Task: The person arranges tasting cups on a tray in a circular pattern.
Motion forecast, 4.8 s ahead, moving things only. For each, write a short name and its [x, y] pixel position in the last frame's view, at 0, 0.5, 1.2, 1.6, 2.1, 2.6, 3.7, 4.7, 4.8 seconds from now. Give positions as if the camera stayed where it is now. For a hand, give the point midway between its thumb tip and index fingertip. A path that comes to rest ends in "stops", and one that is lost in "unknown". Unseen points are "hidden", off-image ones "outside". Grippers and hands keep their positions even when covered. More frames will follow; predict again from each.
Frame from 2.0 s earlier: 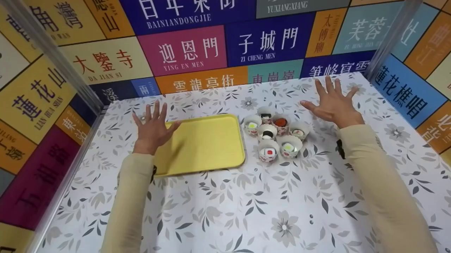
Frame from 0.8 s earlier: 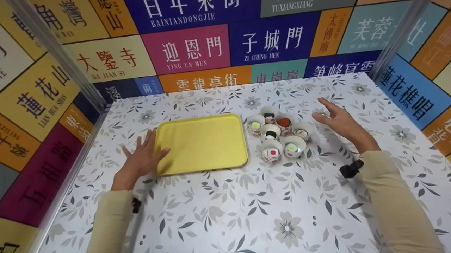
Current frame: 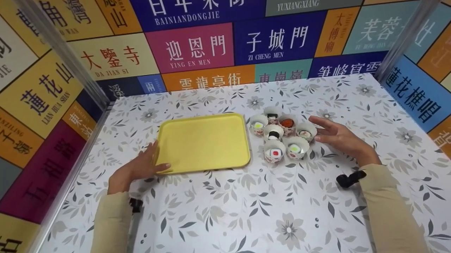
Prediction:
paper cup with pink-and-white sushi: [305, 132] [305, 132] [305, 132] [305, 131] [309, 131] [312, 122] [292, 121] [260, 117] [256, 119]
right hand: [316, 125] [312, 127] [310, 128] [308, 128] [311, 127] [314, 117] [295, 117] [264, 114] [259, 115]

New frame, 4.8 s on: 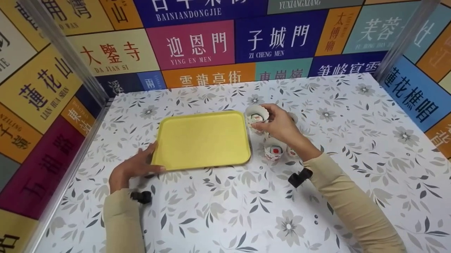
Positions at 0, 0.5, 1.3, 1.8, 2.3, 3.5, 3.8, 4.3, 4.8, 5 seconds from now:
paper cup with pink-and-white sushi: [256, 117] [233, 130] [214, 123] [203, 119] stops
right hand: [260, 113] [237, 126] [217, 119] [206, 117] [205, 115] [210, 114] [209, 114] [213, 110] [221, 118] [228, 121]

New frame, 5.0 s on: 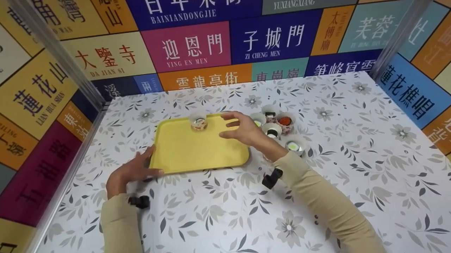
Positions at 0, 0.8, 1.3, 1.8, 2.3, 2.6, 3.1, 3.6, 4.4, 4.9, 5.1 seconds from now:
paper cup with green-centered sushi: [295, 147] [295, 147] [295, 147] [295, 147] [295, 147] [295, 147] [296, 145] [296, 144] [292, 138] [285, 139] [280, 139]
right hand: [226, 122] [268, 127] [285, 125] [298, 129] [298, 136] [297, 139] [296, 143] [295, 142] [292, 136] [285, 134] [280, 136]

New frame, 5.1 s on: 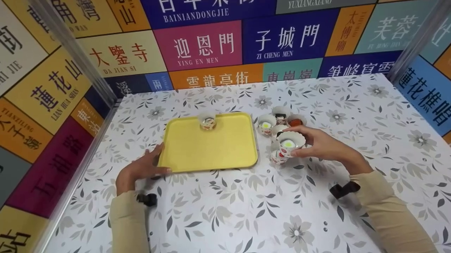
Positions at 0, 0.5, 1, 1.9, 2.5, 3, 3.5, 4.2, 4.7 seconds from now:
paper cup with green-centered sushi: [291, 143] [283, 141] [271, 124] [241, 111] [224, 118] [221, 122] [225, 123] [222, 125] [222, 125]
right hand: [291, 139] [282, 137] [273, 120] [241, 106] [225, 113] [224, 117] [229, 118] stops

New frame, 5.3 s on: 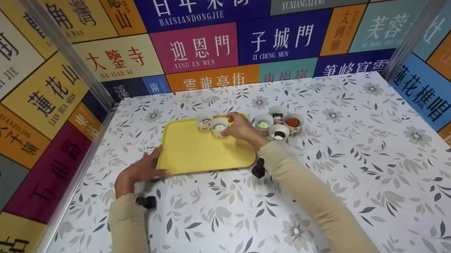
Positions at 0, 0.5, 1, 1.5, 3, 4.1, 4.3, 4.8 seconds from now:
right hand: [228, 121] [232, 123] [247, 121] [260, 128] [289, 142] [285, 149] [283, 149] [281, 150]

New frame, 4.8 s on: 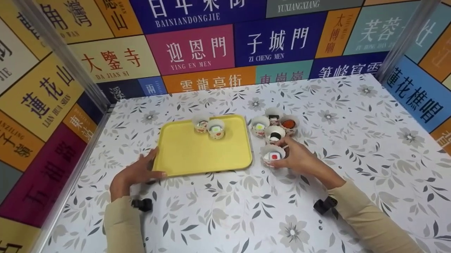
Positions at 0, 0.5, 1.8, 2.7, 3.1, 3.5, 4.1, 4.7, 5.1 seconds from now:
paper cup with red-centered sushi: [273, 156] [267, 157] [237, 148] [224, 144] [221, 145] stops
right hand: [277, 151] [272, 153] [242, 144] [228, 139] [225, 140] [223, 139] [224, 138] [224, 138] [227, 128]

